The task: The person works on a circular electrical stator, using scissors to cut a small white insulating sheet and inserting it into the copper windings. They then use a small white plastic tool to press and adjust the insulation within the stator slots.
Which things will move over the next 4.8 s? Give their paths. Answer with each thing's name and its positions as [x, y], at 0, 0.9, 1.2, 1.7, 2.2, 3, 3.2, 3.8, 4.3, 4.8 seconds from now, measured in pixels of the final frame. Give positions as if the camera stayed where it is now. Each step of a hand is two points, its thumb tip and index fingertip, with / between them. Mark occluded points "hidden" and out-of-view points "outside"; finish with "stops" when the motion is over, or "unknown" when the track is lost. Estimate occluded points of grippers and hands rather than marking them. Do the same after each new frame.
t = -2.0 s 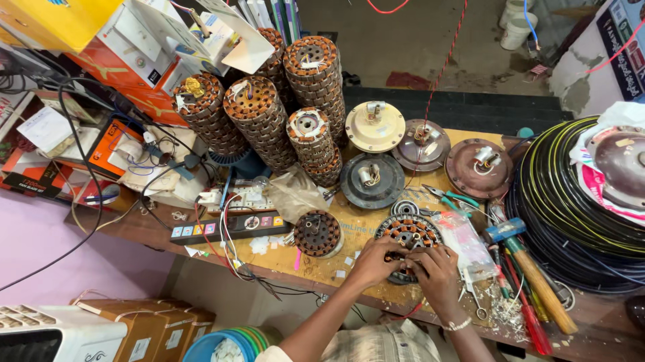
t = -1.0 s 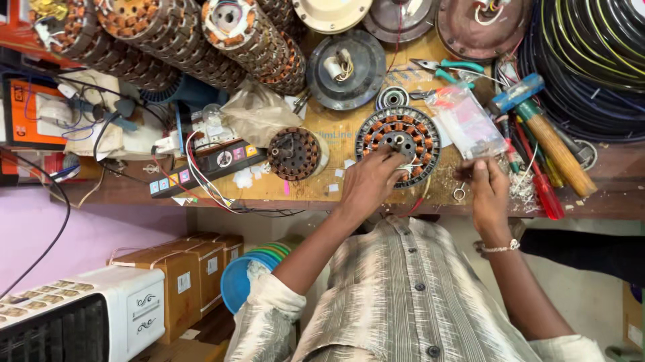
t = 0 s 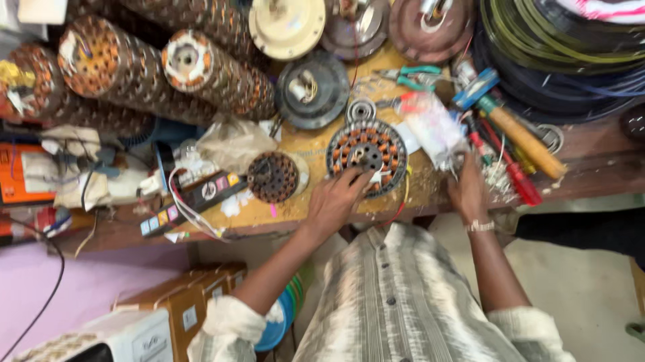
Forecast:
copper-wound stator with white insulation and lead wires: [366, 155] [377, 155] [387, 146] [380, 156] stops
steel scissors: [453, 166] [484, 221] [498, 201] [412, 212] [405, 208] [409, 202] [408, 200] [409, 200] [456, 117] [415, 117]
clear plastic bag with pink and white contents: [434, 129] [455, 145] stops
left hand: [373, 186]/[373, 171] [374, 178]/[374, 166] [381, 177]/[386, 165] [371, 175]/[371, 172] [363, 179]/[368, 180] [366, 184]/[367, 183] [366, 183]/[366, 183] [362, 182]/[365, 181] [350, 171]/[332, 151] [384, 171]/[337, 147]
right hand: [454, 175]/[465, 154] [491, 239]/[517, 199] [518, 223]/[556, 193] [422, 234]/[416, 200] [417, 229]/[406, 199] [418, 218]/[405, 200] [420, 216]/[406, 199] [418, 213]/[403, 200] [446, 135]/[466, 105] [387, 165]/[422, 130]

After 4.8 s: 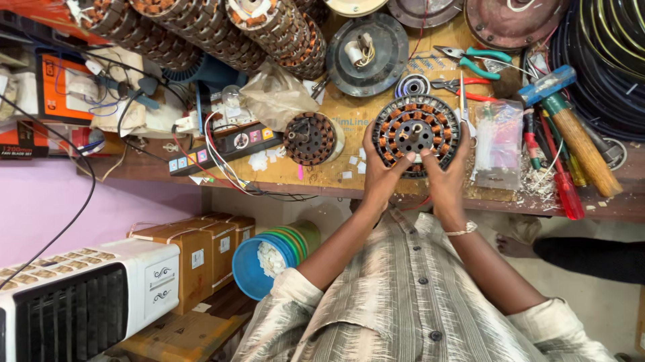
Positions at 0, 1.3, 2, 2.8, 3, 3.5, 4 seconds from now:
copper-wound stator with white insulation and lead wires: [415, 135] [411, 133] [417, 132] [403, 133] [394, 124] [398, 125] [389, 136]
left hand: [416, 155]/[371, 121] [408, 150]/[372, 127] [420, 134]/[418, 107] [389, 94]/[411, 106] [364, 69]/[390, 84] [384, 144]/[383, 106] [380, 136]/[377, 114]
right hand: [420, 150]/[466, 121] [415, 149]/[451, 125] [461, 177]/[449, 176] [403, 133]/[411, 101] [407, 123]/[416, 103] [409, 125]/[413, 101] [396, 135]/[390, 110]

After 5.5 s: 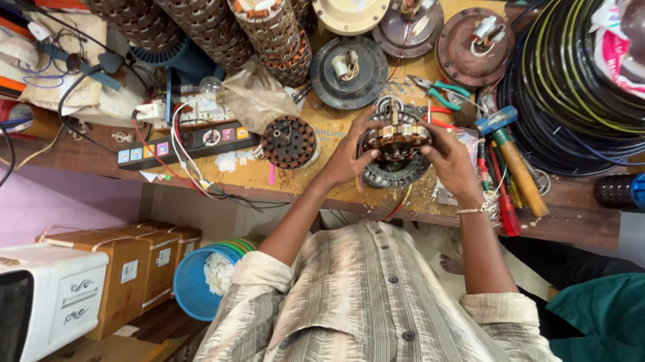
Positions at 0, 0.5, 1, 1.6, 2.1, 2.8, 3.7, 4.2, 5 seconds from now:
copper-wound stator with white insulation and lead wires: [397, 142] [397, 146] [403, 145] [414, 145] [412, 143] [406, 171] [400, 151] stops
left hand: [376, 152]/[377, 113] [377, 152]/[383, 124] [381, 145]/[386, 124] [403, 152]/[413, 120] [406, 156]/[422, 122] [379, 198]/[415, 179] [335, 177]/[353, 182] [346, 131]/[355, 125] [343, 119]/[350, 120]
right hand: [419, 150]/[420, 124] [414, 148]/[418, 127] [419, 148]/[423, 129] [422, 163]/[430, 134] [417, 159]/[430, 137] [438, 139]/[429, 120] [420, 153]/[422, 136] [494, 210]/[488, 206] [501, 216]/[494, 213]

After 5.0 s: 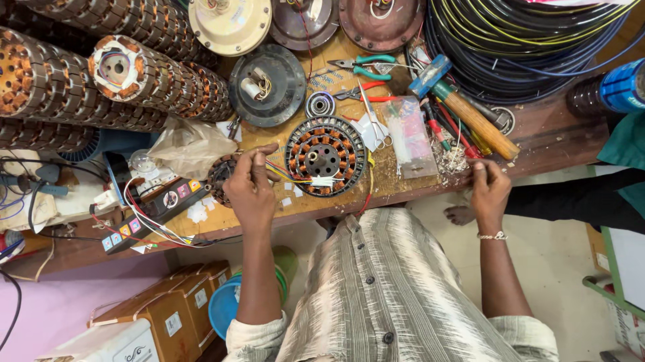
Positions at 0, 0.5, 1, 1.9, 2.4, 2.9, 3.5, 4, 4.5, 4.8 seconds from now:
left hand: [260, 154]/[269, 149] [266, 165]/[264, 160] [273, 160]/[275, 154] [281, 173]/[277, 168] [291, 199]/[287, 189] [296, 200]/[288, 191] [308, 203]/[295, 187] [293, 184]/[303, 188] [299, 197]/[288, 200] [283, 189]/[286, 200]
right hand: [478, 163]/[470, 162] [498, 157]/[490, 159] [368, 181]/[355, 169] [290, 166]/[289, 172] [308, 184]/[310, 187] [310, 191]/[309, 183] [312, 186]/[310, 181] [307, 195]/[305, 186] [304, 199]/[305, 191] [295, 203]/[298, 196]

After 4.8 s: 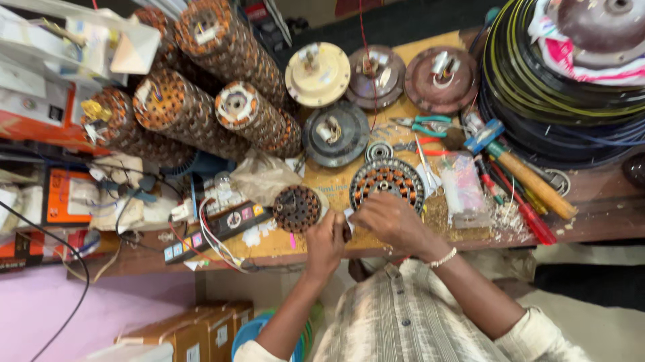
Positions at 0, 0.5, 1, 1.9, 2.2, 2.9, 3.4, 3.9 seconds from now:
clear plastic bag with pink and white contents: [465, 191] [465, 191] [465, 191] [465, 191] [465, 191] [483, 173] [497, 165] [481, 134]
left hand: [342, 213]/[343, 224] [346, 245]/[351, 235] [364, 231]/[361, 227] [321, 224]/[336, 220] [366, 212]/[350, 196] [366, 207]/[351, 193] [347, 234]/[348, 193] [342, 242]/[347, 242]
right hand: [355, 224]/[359, 218] [362, 237]/[362, 233] [373, 228]/[373, 223] [442, 206]/[449, 205] [540, 236]/[532, 239] [479, 200]/[495, 186] [515, 184]/[511, 182] [504, 210]/[499, 210]

